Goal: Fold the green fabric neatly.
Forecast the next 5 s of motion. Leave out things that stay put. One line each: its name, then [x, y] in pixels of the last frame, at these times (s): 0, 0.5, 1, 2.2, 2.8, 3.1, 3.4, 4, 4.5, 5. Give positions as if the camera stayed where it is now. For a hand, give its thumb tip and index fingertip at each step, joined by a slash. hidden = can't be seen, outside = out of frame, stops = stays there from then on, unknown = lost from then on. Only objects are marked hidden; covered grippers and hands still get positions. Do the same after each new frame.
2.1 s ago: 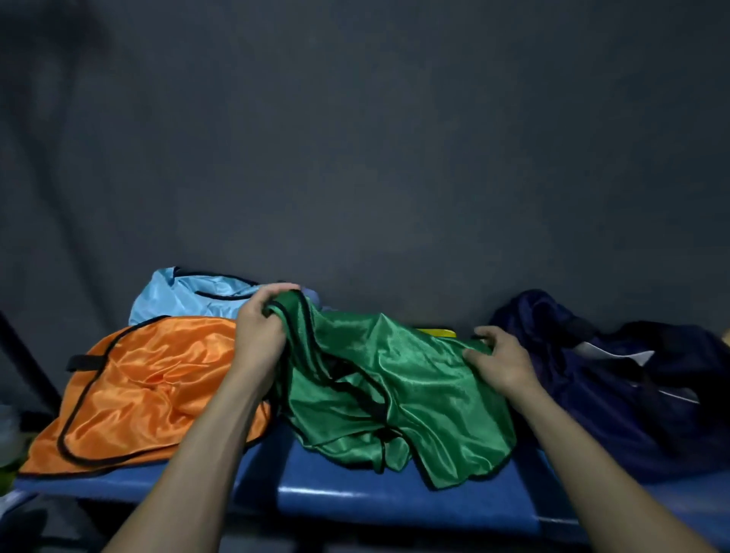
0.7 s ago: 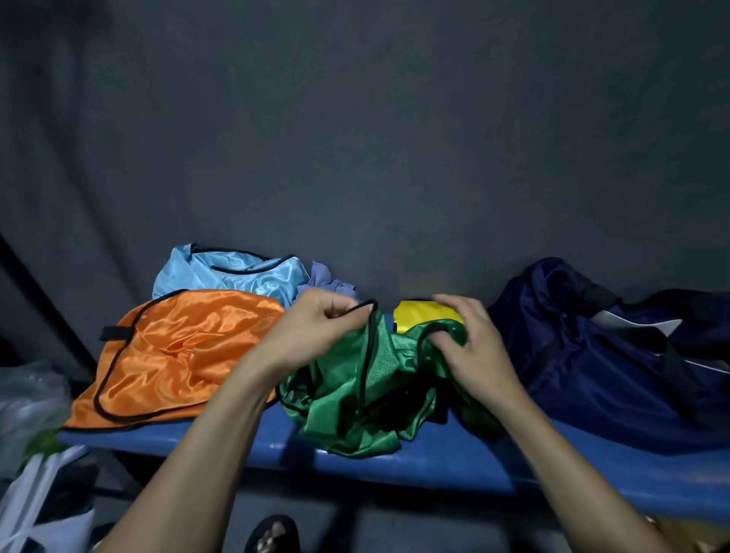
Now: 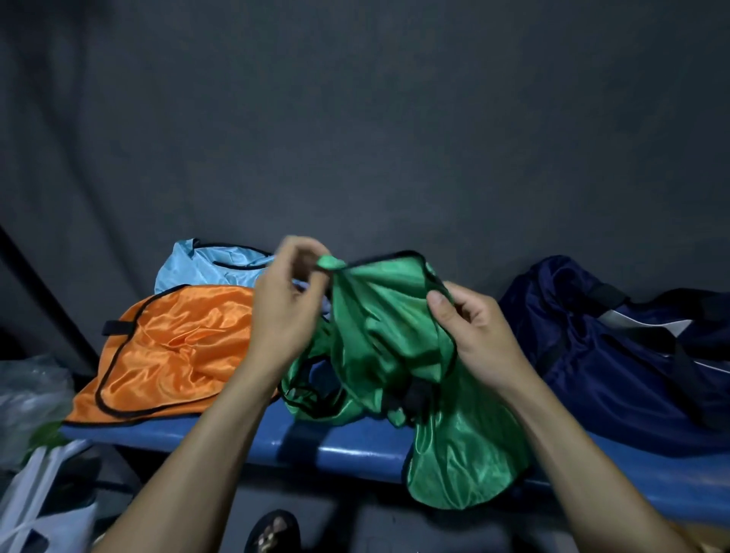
green satin bib with black trim: [405, 365] [410, 376] [406, 436] [385, 382] [412, 397] [425, 417] [411, 409] [391, 370] [421, 418] [386, 398]
left hand: [322, 272]/[326, 264] [363, 353]/[332, 365] [412, 377]/[409, 354] [349, 313]/[372, 281] [377, 347]/[401, 342] [399, 359]/[437, 365] [396, 339]/[425, 337] [403, 156]/[436, 141] outside outside
right hand: [430, 288]/[409, 291] [454, 284]/[434, 286] [398, 344]/[403, 366] [476, 269]/[441, 297] [436, 291]/[415, 313] [432, 304]/[412, 321] [426, 319]/[426, 325] [446, 172]/[442, 196] [464, 43]/[473, 24] outside

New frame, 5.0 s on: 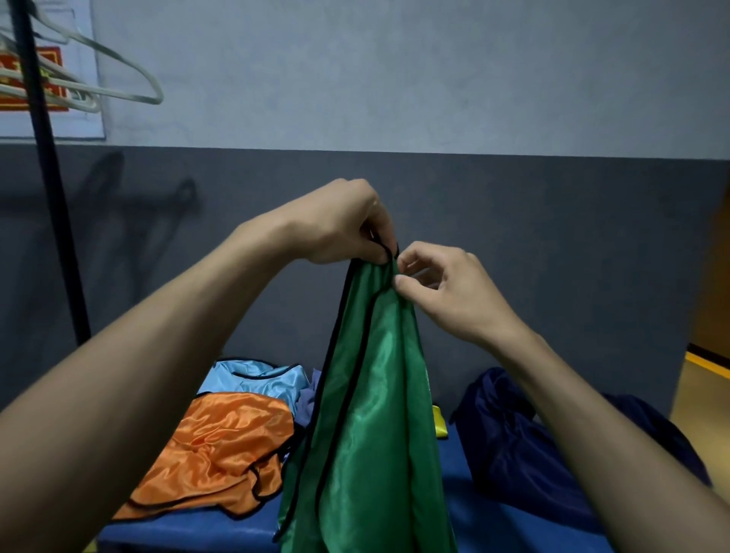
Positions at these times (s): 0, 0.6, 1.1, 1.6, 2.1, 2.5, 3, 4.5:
green satin bib with black trim: [371, 428] [362, 438] [363, 439] [364, 446] [359, 455] [356, 450] [364, 422] [338, 456]
left hand: [380, 254]/[396, 251] [364, 276]/[374, 273] [357, 286]/[363, 286] [368, 302]/[366, 304] [367, 306]/[357, 309] [361, 300]/[354, 301] [301, 285]/[299, 282] [332, 308]/[328, 310]
right hand: [398, 277]/[398, 278] [372, 288]/[374, 288] [389, 298]/[378, 289] [387, 332]/[396, 333] [383, 330]/[378, 346] [400, 344]/[407, 351] [470, 311]/[443, 311] [387, 369]/[411, 384]

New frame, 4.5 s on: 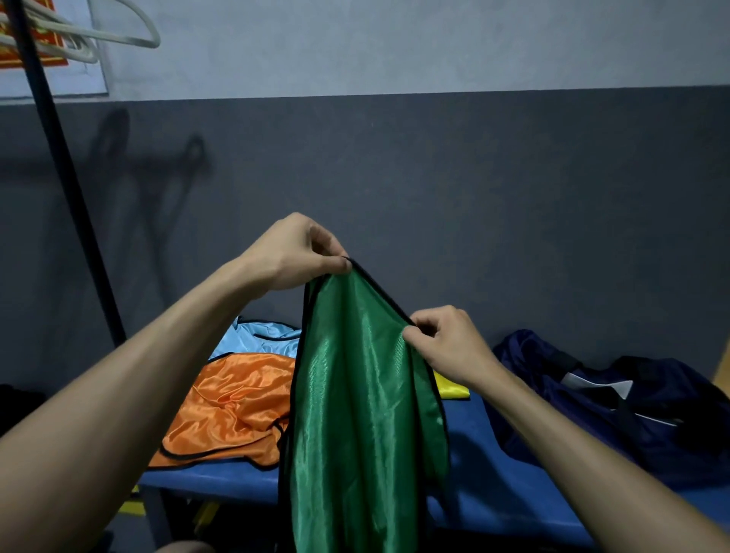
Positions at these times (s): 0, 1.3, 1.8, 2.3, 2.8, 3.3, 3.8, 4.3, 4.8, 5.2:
green satin bib with black trim: [359, 416] [409, 415] [419, 421] [361, 409] [352, 413] [379, 424] [393, 429] [375, 415] [417, 415] [396, 419]
left hand: [349, 264]/[346, 267] [341, 302]/[350, 302] [370, 314]/[356, 318] [322, 239]/[320, 244] [320, 249]/[320, 256] [296, 277]/[296, 278] [291, 293]/[294, 301] [290, 265]/[291, 269] [298, 286]/[290, 306] [293, 278]/[289, 300]
right hand: [409, 330]/[435, 345] [439, 287]/[436, 283] [436, 288]/[438, 289] [437, 362]/[453, 362] [445, 355]/[478, 368] [490, 326]/[486, 322] [515, 320]/[509, 316] [519, 307]/[509, 311] [525, 274]/[509, 269] [522, 302]/[517, 292]

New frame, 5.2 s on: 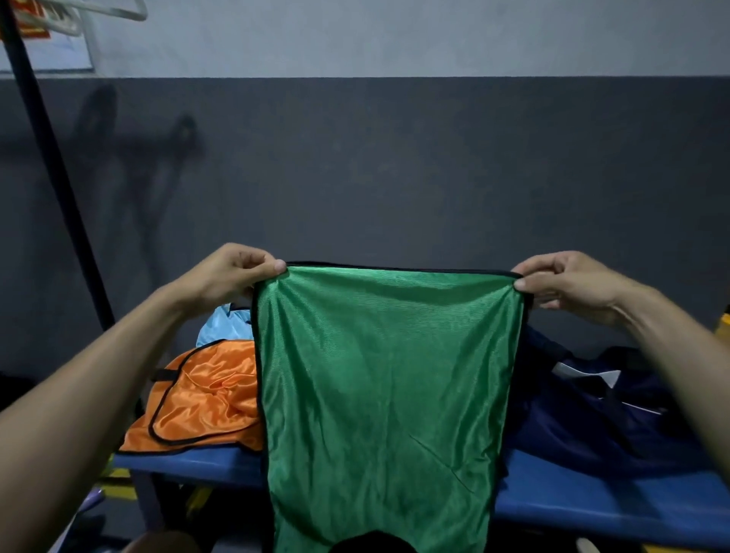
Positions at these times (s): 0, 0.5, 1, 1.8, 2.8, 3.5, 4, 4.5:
green satin bib with black trim: [388, 405] [394, 405] [358, 449] [397, 405] [414, 413] [352, 406] [393, 397] [392, 414]
left hand: [286, 263]/[281, 286] [284, 277]/[281, 299] [375, 302]/[363, 322] [343, 323]/[343, 313] [366, 347]/[342, 349] [364, 255]/[338, 255] [347, 221]/[339, 209] [414, 249]/[395, 236]
right hand: [516, 290]/[511, 280] [496, 285]/[488, 270] [385, 321]/[378, 307] [437, 283]/[417, 270] [437, 279]/[421, 265] [437, 296]/[420, 288] [451, 240]/[430, 236] [492, 279]/[468, 274]

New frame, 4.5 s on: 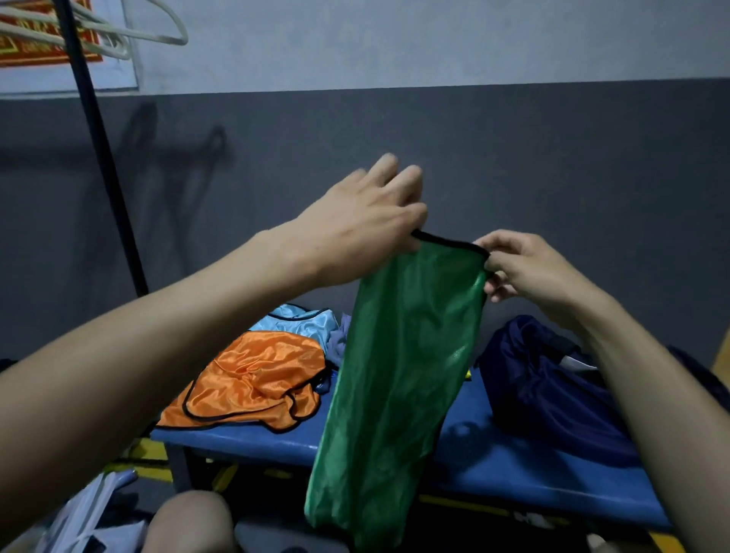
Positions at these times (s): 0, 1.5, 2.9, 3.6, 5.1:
green satin bib with black trim: [399, 382] [362, 370] [372, 365] [369, 367] [388, 422]
left hand: [418, 236]/[402, 226] [348, 353]/[350, 347] [449, 353]/[449, 359] [431, 431]/[431, 410] [422, 407]/[421, 383]
right hand: [491, 267]/[469, 263] [370, 330]/[365, 326] [461, 349]/[469, 362] [481, 355]/[486, 370] [505, 368]/[520, 376]

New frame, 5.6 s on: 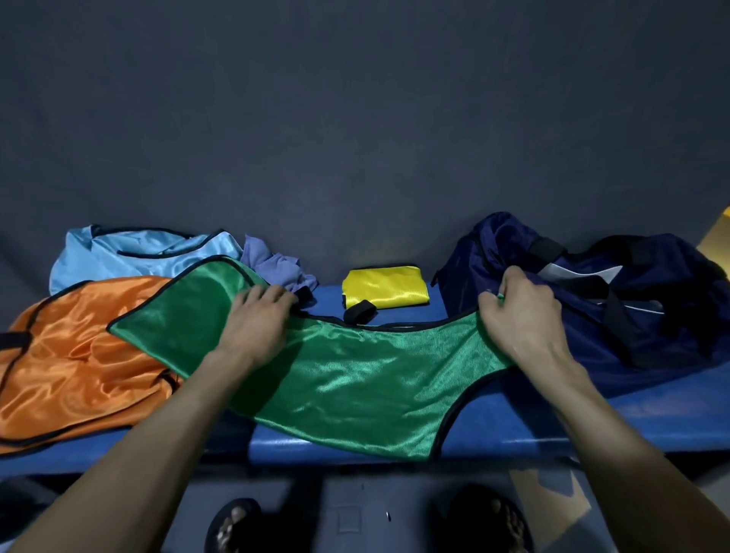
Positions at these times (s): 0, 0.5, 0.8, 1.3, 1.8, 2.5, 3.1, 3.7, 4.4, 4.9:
green satin bib with black trim: [325, 371] [325, 371] [325, 370] [323, 367] [309, 356] [382, 404] [378, 404] [358, 418] [324, 387] [297, 385]
left hand: [284, 322]/[294, 301] [283, 313]/[274, 306] [290, 310]/[279, 301] [289, 294]/[281, 291] [384, 370]/[390, 346] [368, 340]/[374, 332] [384, 358]/[384, 336] [381, 373]/[379, 331] [293, 319]/[296, 305] [239, 314]/[247, 312]
right hand: [494, 294]/[507, 300] [484, 294]/[498, 298] [482, 292]/[495, 293] [490, 284]/[501, 289] [514, 282]/[527, 294] [549, 263]/[558, 282] [546, 264]/[555, 282] [489, 244]/[485, 235] [352, 253]/[344, 245] [293, 280]/[289, 272]

